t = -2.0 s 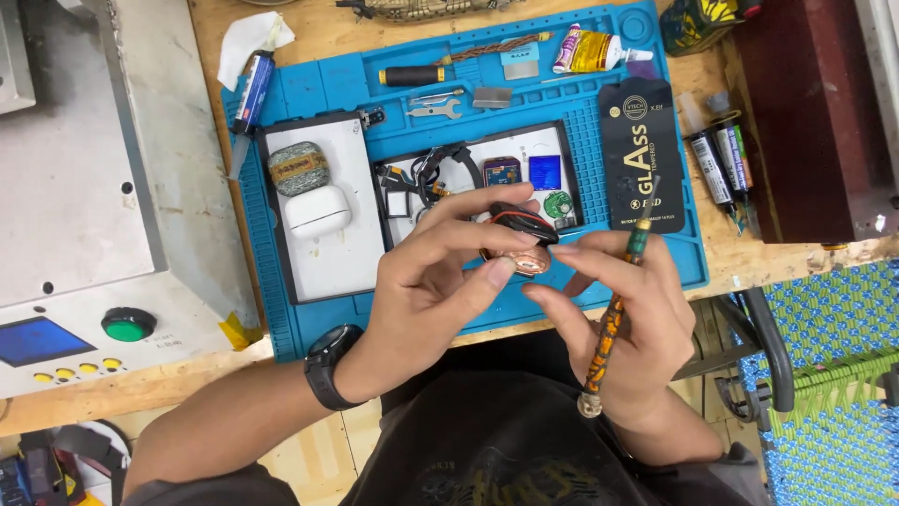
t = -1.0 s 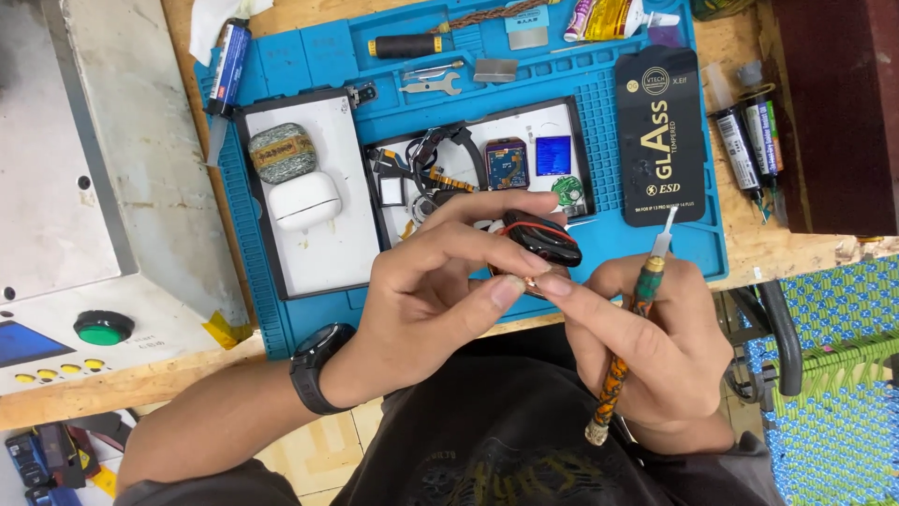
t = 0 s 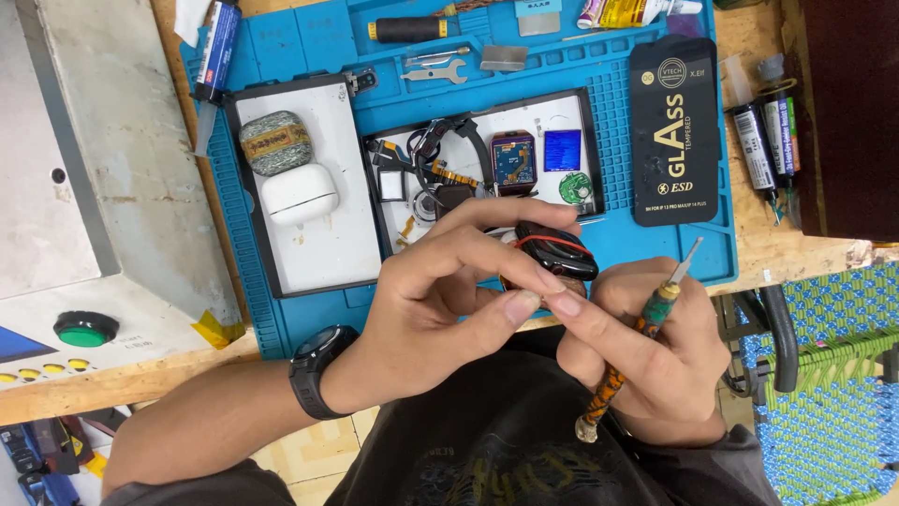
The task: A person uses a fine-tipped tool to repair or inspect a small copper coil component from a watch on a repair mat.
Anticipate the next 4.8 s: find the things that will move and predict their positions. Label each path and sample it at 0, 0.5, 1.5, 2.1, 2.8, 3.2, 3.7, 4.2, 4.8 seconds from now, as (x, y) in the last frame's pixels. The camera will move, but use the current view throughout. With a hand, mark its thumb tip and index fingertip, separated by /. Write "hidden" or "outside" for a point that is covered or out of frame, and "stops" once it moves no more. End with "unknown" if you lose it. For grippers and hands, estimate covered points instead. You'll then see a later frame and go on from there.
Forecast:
black watch bundled with copper coil: (551, 260) (543, 265) (539, 259) (541, 257) (530, 252) (530, 231) (531, 230) (537, 236) (539, 255)
fine-tipped tool with orange patterned handle: (641, 337) (634, 337) (638, 320) (641, 318) (631, 319) (637, 287) (838, 320) outside (790, 158)
left hand: (528, 297)/(546, 284) (526, 301)/(534, 295) (520, 295)/(533, 286) (524, 296)/(532, 289) (524, 286)/(528, 282) (531, 287)/(539, 242) (537, 260)/(540, 199) (539, 267)/(546, 188) (554, 294)/(552, 219)
right hand: (567, 315)/(571, 294) (564, 305)/(556, 299) (553, 301)/(571, 284) (554, 295)/(570, 282) (549, 288)/(562, 277) (559, 242)/(563, 236) (863, 234)/(793, 195) (828, 140)/(801, 138) (712, 126)/(715, 121)

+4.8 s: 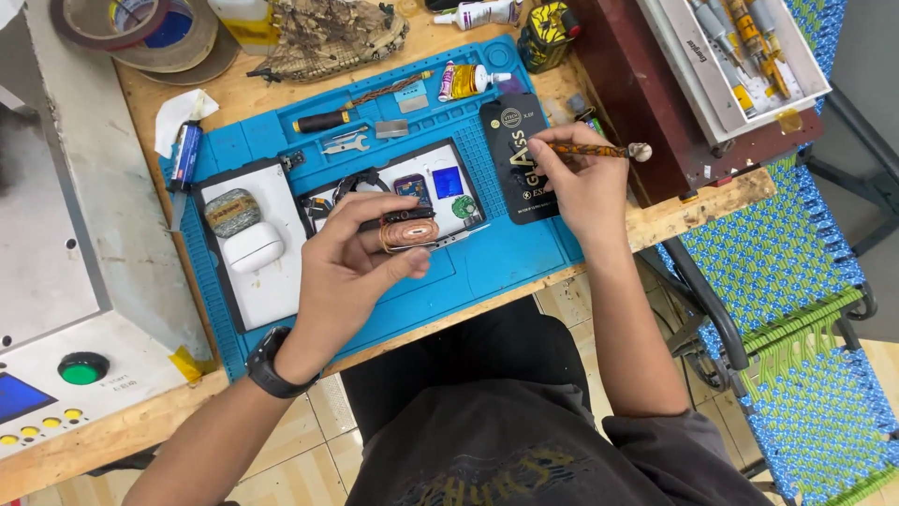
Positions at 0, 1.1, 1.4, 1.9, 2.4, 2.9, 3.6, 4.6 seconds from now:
black watch bundled with copper coil: (407, 228) (400, 252) (390, 254) (387, 254) (390, 258) (385, 259) (374, 259) (375, 259)
fine-tipped tool with orange patterned handle: (587, 149) (533, 322) (515, 320) (517, 330) (505, 323) (501, 333) (503, 334) (503, 327)
left hand: (425, 252)/(410, 203) (400, 274)/(405, 223) (391, 276)/(393, 221) (390, 277)/(389, 224) (397, 277)/(393, 224) (390, 276)/(389, 229) (380, 276)/(384, 240) (381, 275)/(385, 234)
right hand: (533, 139)/(535, 136) (504, 343)/(491, 309) (486, 341)/(473, 311) (488, 349)/(475, 321) (484, 335)/(463, 311) (474, 344)/(454, 314) (475, 346)/(459, 318) (478, 337)/(463, 313)

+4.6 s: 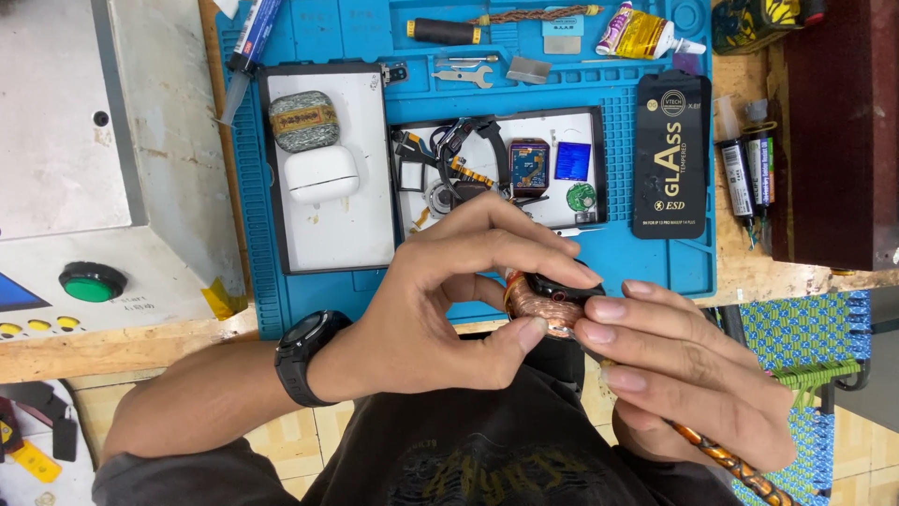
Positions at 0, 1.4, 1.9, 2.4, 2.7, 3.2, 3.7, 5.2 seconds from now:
black watch bundled with copper coil: (549, 299) (545, 306) (544, 308) (546, 308) (550, 305) (553, 302) (558, 279) (560, 300)
fine-tipped tool with orange patterned handle: (671, 423) (658, 439) (659, 443) (671, 443) (684, 439) (699, 439) (842, 312) (702, 415)
left hand: (549, 322)/(579, 272) (548, 323)/(575, 291) (550, 327)/(577, 296) (550, 325)/(575, 293) (554, 325)/(579, 287) (556, 321)/(580, 281) (555, 295)/(578, 253) (556, 316)/(582, 268)
right hand: (624, 417)/(610, 379) (592, 408)/(589, 381) (593, 414)/(592, 380) (603, 417)/(601, 381) (633, 431)/(607, 383) (636, 436)/(611, 384) (789, 243)/(768, 226) (662, 410)/(652, 374)

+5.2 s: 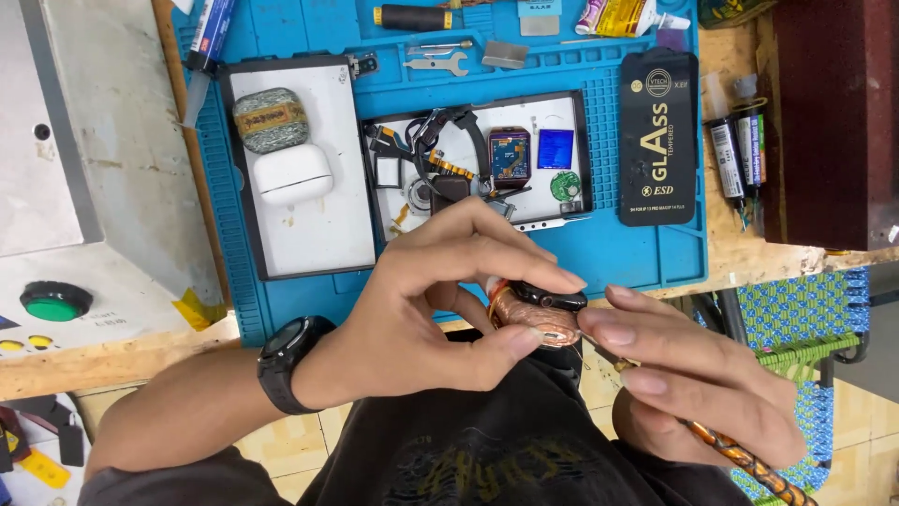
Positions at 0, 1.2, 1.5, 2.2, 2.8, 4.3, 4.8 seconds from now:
black watch bundled with copper coil: (537, 311) (532, 305) (532, 304) (530, 307) (520, 308) (505, 292) (505, 291)
fine-tipped tool with orange patterned handle: (688, 423) (678, 420) (666, 418) (654, 433) (638, 437) (653, 402) (647, 407)
left hand: (533, 327)/(558, 277) (533, 320)/(555, 270) (534, 321)/(554, 270) (528, 327)/(552, 282) (529, 330)/(543, 293) (518, 306)/(531, 276) (521, 310)/(531, 277)
right hand: (649, 417)/(637, 381) (629, 422)/(612, 374) (629, 427)/(608, 378) (597, 405)/(593, 380) (580, 410)/(580, 386) (605, 402)/(598, 356) (604, 415)/(583, 363)

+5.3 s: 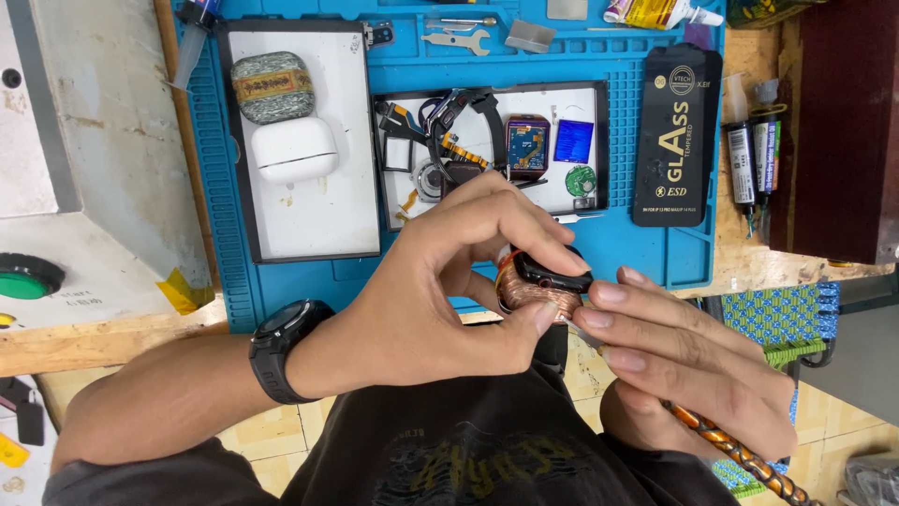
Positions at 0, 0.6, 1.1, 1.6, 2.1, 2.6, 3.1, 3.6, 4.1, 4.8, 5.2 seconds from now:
black watch bundled with copper coil: (542, 285) (564, 280) (579, 276) (545, 276) (531, 264) (525, 265) (525, 264) (544, 260) (568, 270) (579, 251) (567, 255)
fine-tipped tool with orange patterned handle: (680, 412) (812, 190) (759, 181) (718, 430) (642, 403) (641, 397) (694, 343) (658, 345) (667, 347) (667, 317) (655, 319)
left hand: (554, 306)/(570, 269) (565, 297)/(608, 262) (590, 295)/(600, 257) (559, 300)/(596, 258) (549, 292)/(577, 254) (544, 294)/(575, 255) (541, 298)/(571, 254) (559, 301)/(579, 241) (589, 316)/(612, 242) (577, 292)/(606, 206) (567, 284)/(600, 198)
right hand: (619, 402)/(611, 358) (763, 137)/(756, 120) (708, 136)/(716, 118) (673, 427)/(676, 392) (608, 399)/(597, 354) (597, 390)/(594, 348) (658, 312)/(657, 281) (596, 294)/(606, 286) (598, 295)/(617, 283) (585, 293)/(625, 254) (576, 296)/(606, 264)

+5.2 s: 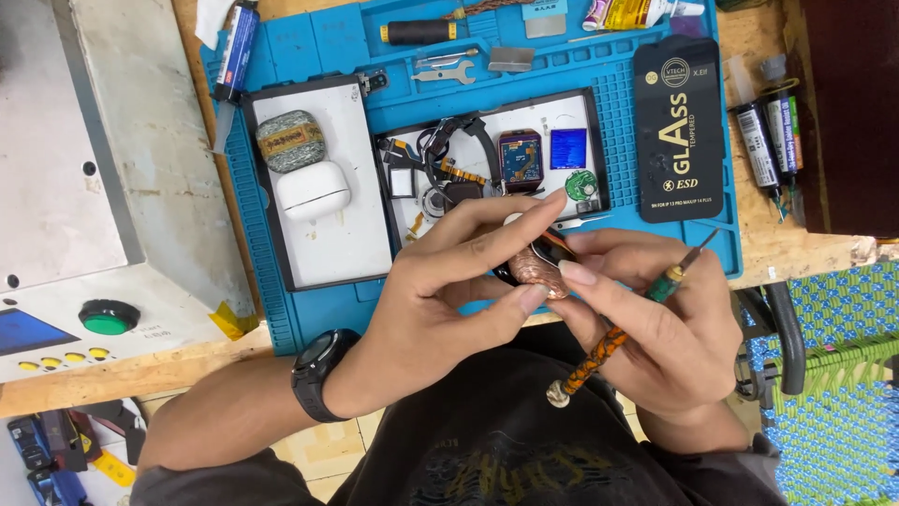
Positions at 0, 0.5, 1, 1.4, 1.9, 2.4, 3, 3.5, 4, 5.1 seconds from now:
black watch bundled with copper coil: (537, 264) (534, 273) (527, 263) (525, 269) (525, 269) (521, 271) (517, 271) (520, 271) (520, 267) (515, 251)
fine-tipped tool with orange patterned handle: (632, 318) (637, 336) (628, 336) (625, 336) (614, 345) (605, 345) (596, 343) (602, 343) (599, 341) (595, 323)
left hand: (537, 292)/(552, 210) (540, 302)/(551, 218) (530, 297)/(541, 206) (530, 294)/(546, 208) (530, 297)/(547, 223) (521, 303)/(541, 225) (521, 296)/(527, 224) (518, 296)/(528, 228) (517, 292)/(522, 225) (509, 283)/(520, 201)
right hand: (559, 302)/(577, 270) (564, 333)/(573, 281) (560, 295)/(557, 294) (560, 305)/(568, 281) (555, 297)/(549, 293) (559, 289)/(547, 292) (560, 297)/(545, 293) (566, 294)/(546, 294) (559, 293)/(545, 293) (557, 278)/(543, 278)

